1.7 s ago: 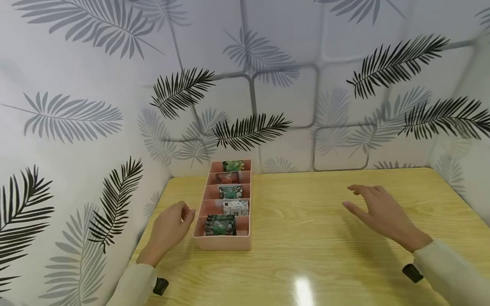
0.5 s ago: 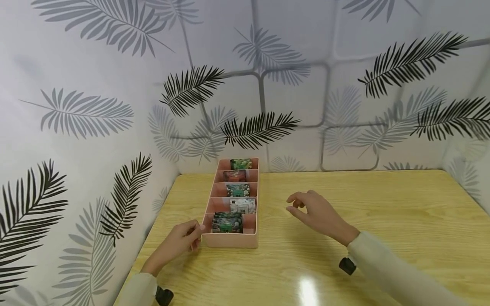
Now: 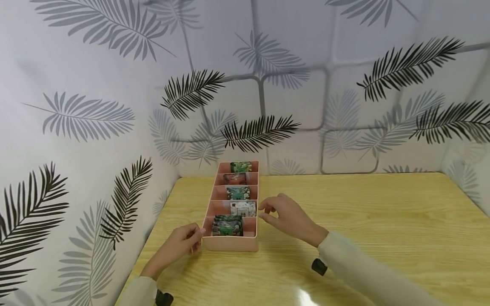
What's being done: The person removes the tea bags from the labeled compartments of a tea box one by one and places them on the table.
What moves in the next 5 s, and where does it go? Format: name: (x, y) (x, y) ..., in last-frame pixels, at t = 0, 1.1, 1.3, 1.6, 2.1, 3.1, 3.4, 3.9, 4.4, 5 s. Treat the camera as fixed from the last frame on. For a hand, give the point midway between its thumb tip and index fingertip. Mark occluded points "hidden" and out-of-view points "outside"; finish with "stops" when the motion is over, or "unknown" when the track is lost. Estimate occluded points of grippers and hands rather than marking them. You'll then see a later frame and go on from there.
dark tea bag with green label: (227, 229) (227, 229) (227, 229) (227, 230) (227, 229) (234, 216) (240, 208) (253, 201) (265, 195) (275, 190)
right hand: (260, 209) (237, 221) (237, 222) (237, 220) (236, 224) (244, 202) (250, 193) (261, 185) (273, 182) (283, 177)

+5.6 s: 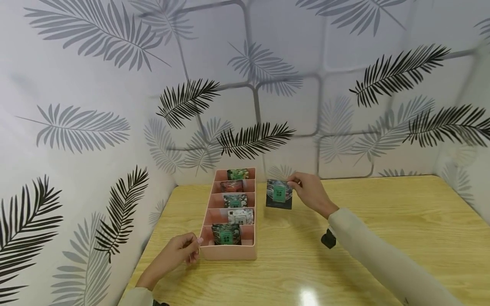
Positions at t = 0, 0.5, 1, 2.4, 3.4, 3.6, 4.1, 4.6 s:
right hand: (285, 181) (285, 180) (284, 183) (281, 185) (272, 185) (266, 187) (246, 205) (237, 218)

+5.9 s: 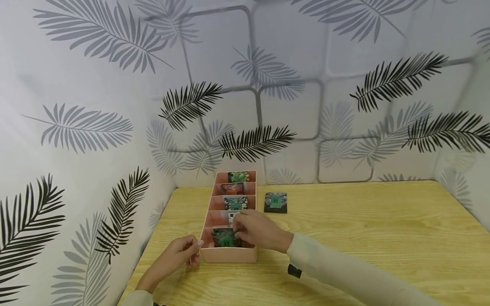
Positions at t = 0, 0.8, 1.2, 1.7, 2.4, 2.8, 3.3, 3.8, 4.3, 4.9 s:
dark tea bag with green label: (227, 239) (229, 238) (232, 234) (235, 229) (246, 211) (258, 204) (271, 200) (284, 198) (296, 199) (303, 201)
right hand: (237, 227) (234, 221) (237, 215) (240, 210) (253, 194) (264, 187) (277, 184) (288, 183) (299, 183) (308, 186)

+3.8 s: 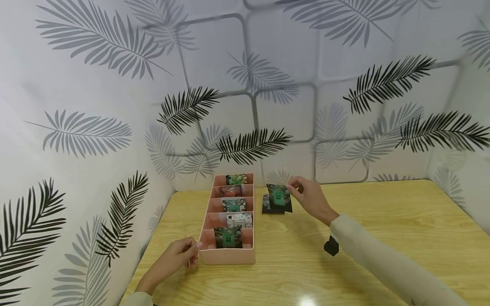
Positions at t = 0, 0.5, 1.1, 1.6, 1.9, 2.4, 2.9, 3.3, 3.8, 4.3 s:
dark tea bag with green label: (279, 198) (287, 199) (292, 201) (292, 198) (291, 196) (293, 201) stops
right hand: (285, 184) (296, 184) (304, 187) (303, 188) (302, 188) (300, 184) (284, 186) (265, 196) (248, 213) (238, 222)

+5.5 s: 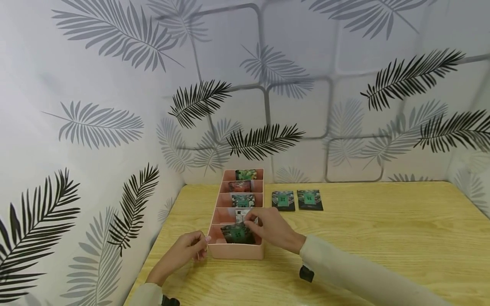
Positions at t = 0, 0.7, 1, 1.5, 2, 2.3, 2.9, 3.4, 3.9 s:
dark tea bag with green label: (238, 234) (248, 217) (257, 209) (277, 199) (302, 193) (316, 192) (334, 196) (340, 197) (338, 198)
right hand: (245, 218) (258, 198) (267, 192) (286, 184) (310, 179) (323, 178) (338, 181) stops

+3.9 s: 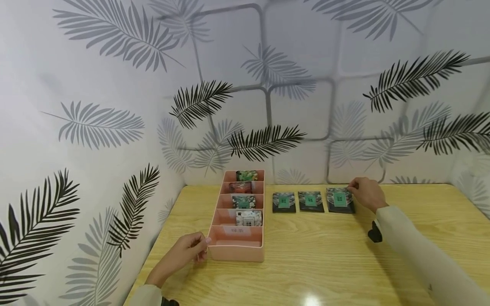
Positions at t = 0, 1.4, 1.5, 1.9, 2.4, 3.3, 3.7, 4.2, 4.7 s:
right hand: (341, 186) (331, 182) (327, 181) (312, 182) (290, 188) (259, 207) (256, 211) (250, 212) (244, 211)

